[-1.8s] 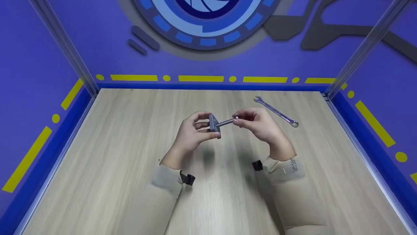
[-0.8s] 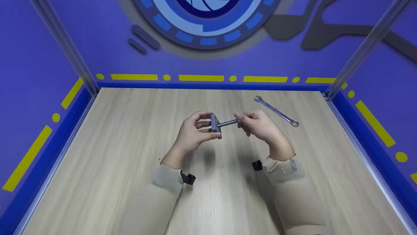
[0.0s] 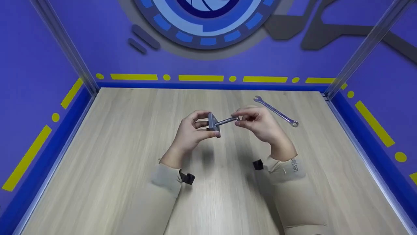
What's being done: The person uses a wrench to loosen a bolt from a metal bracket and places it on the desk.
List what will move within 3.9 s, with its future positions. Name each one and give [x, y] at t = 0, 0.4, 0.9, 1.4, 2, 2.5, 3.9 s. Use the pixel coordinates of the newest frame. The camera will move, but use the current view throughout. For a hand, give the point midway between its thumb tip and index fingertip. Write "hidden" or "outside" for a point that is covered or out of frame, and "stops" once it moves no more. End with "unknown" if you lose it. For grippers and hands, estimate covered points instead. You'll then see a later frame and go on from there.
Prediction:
gray metal bracket plate: [214, 124] [216, 125] [214, 124] [214, 125] [214, 125] [210, 122] [198, 131]
silver hex bolt: [227, 121] [229, 122] [227, 122] [227, 121] [228, 121] [224, 119] [226, 132]
left hand: [217, 125] [218, 127] [218, 126] [217, 126] [216, 125] [212, 122] [200, 133]
right hand: [236, 122] [240, 123] [237, 122] [236, 122] [237, 122] [233, 121] [235, 135]

